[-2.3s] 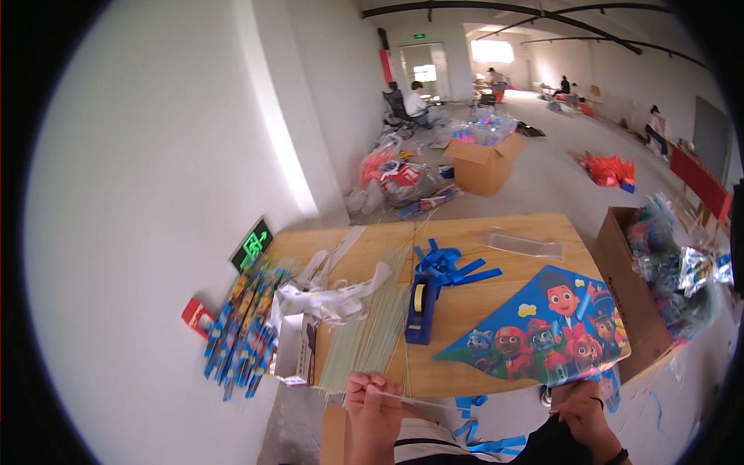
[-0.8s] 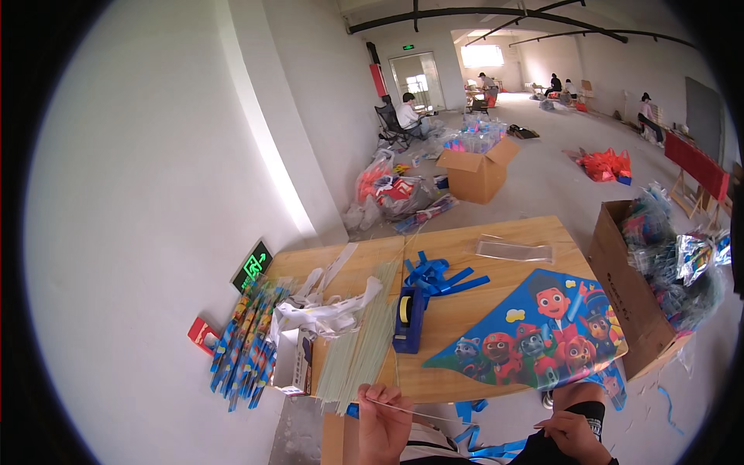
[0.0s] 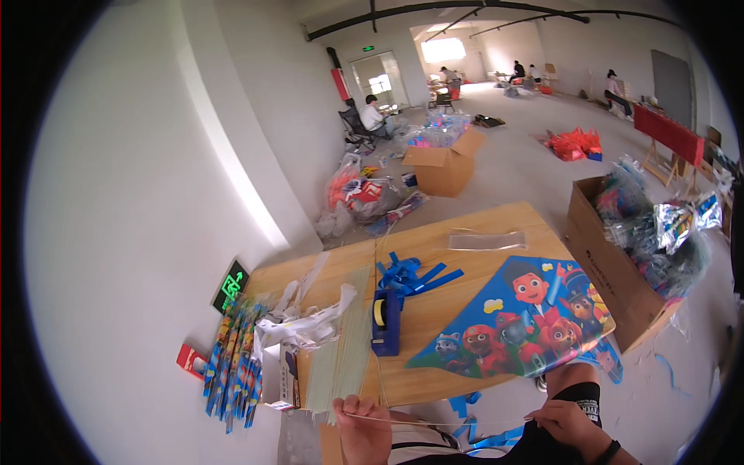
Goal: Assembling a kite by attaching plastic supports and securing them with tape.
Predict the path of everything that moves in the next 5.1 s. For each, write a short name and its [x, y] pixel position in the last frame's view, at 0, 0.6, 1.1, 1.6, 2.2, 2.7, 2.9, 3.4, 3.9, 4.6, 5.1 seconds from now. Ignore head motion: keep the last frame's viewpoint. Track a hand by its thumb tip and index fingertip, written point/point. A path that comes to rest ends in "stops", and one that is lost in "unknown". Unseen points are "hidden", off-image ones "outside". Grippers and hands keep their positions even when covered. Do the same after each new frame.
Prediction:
thin translucent plastic kite rod: [439, 424] [467, 403] [528, 341] [537, 330] [537, 322] [538, 318] stops
left hand: [346, 418]/[343, 406] [423, 385]/[420, 382] [517, 328]/[516, 327] [523, 308]/[520, 305] [524, 314]/[527, 303] stops
right hand: [542, 420]/[529, 417] [529, 423]/[525, 416] [560, 400]/[558, 400] [561, 377]/[558, 380] [560, 362]/[562, 367] [560, 359]/[563, 365] [559, 361]/[564, 366] [558, 370]/[562, 371] [561, 369]/[566, 368] stops

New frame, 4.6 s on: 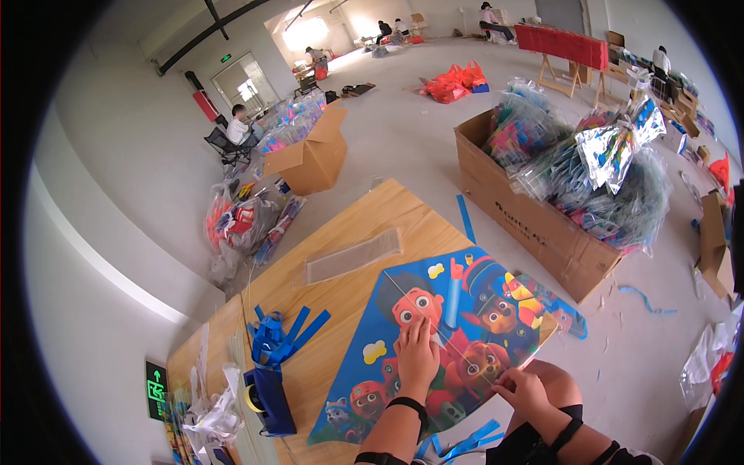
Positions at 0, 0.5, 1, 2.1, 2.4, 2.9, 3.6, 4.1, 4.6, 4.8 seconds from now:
thin translucent plastic kite rod: [443, 336] [441, 335] [440, 335] [441, 335] [442, 333] [443, 331] [432, 387] [390, 415] [409, 417] [399, 417]
left hand: [430, 341]/[428, 321] [430, 341]/[427, 321] [429, 341]/[427, 322] [430, 341]/[425, 319] [431, 340]/[426, 319] [424, 337]/[416, 319] [348, 406]/[349, 401] [265, 423]/[267, 419] [266, 392]/[289, 400] [265, 393]/[287, 398]
right hand: [494, 390]/[502, 386] [493, 390]/[502, 385] [492, 391]/[500, 386] [494, 389]/[499, 385] [495, 388]/[499, 384] [503, 375]/[503, 378] [523, 359]/[516, 358] [547, 362]/[540, 364] [576, 397]/[568, 398] [564, 398]/[556, 400]

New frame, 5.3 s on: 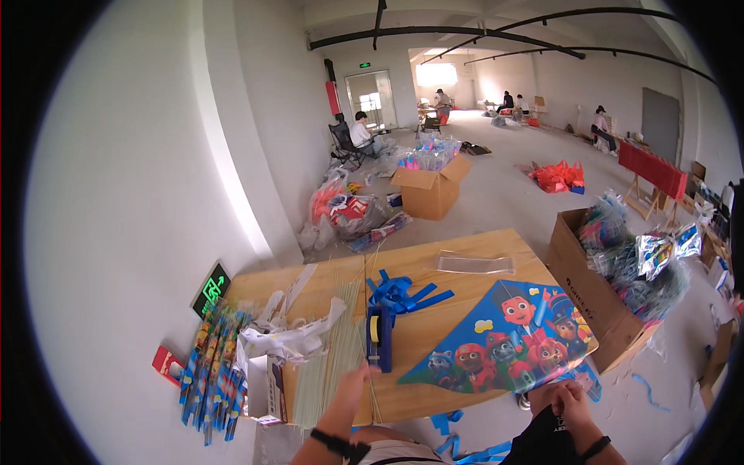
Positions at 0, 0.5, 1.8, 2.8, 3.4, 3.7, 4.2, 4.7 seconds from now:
thin translucent plastic kite rod: [465, 389] [383, 415] hidden [500, 383] [528, 389] [541, 383] [520, 382] [511, 367]
left hand: [363, 363]/[379, 371] [355, 458]/[376, 462] outside [432, 462]/[429, 456] [428, 440]/[428, 442] [431, 426]/[433, 430] [403, 396]/[404, 392] [423, 346]/[420, 342]
right hand: [561, 387]/[556, 390] [399, 387]/[402, 386] [379, 376]/[384, 380] [576, 339]/[576, 323] [612, 335]/[613, 334] [625, 336]/[627, 336] [609, 356]/[610, 356] [582, 381]/[582, 383]

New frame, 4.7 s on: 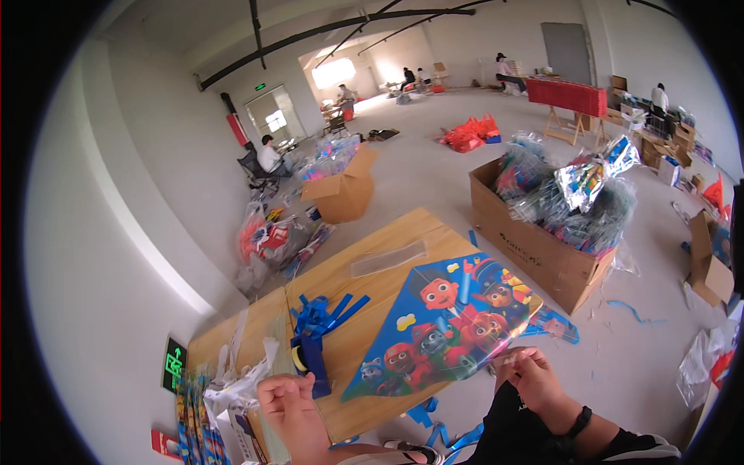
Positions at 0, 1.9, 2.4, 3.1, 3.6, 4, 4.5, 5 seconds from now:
thin translucent plastic kite rod: [407, 377] [444, 311] [442, 312] [442, 312] [443, 311] [444, 313] [450, 308] [449, 309]
left hand: [288, 385]/[286, 381] [404, 274]/[401, 277] [404, 272]/[401, 277] [402, 272]/[396, 274] [399, 285]/[403, 271] [405, 292]/[411, 276] [431, 307]/[438, 299] [437, 328]/[441, 315]
right hand: [521, 355]/[521, 358] [485, 343]/[485, 346] [485, 349]/[485, 349] [485, 347]/[483, 347] [486, 346]/[482, 345] [496, 340]/[482, 345] [498, 335]/[484, 338] [494, 333]/[474, 336]

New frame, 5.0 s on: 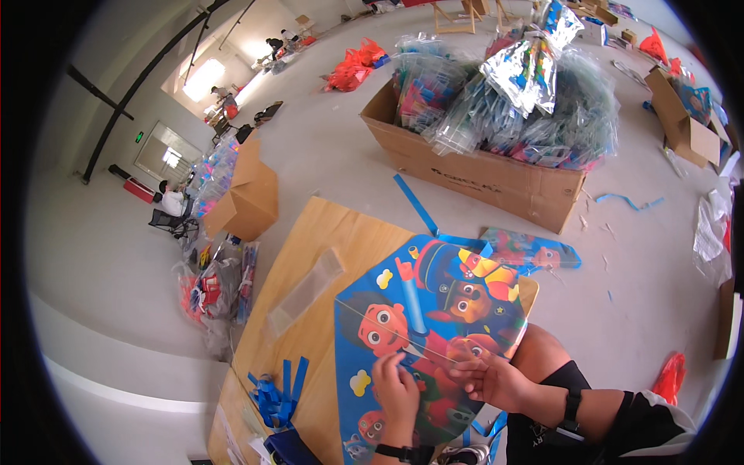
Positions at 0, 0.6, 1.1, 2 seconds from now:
left hand: [403, 370]/[400, 352] [442, 373]/[442, 351] stops
right hand: [482, 353]/[456, 365] [495, 336]/[461, 358] [499, 334]/[465, 356] [502, 301]/[470, 328]

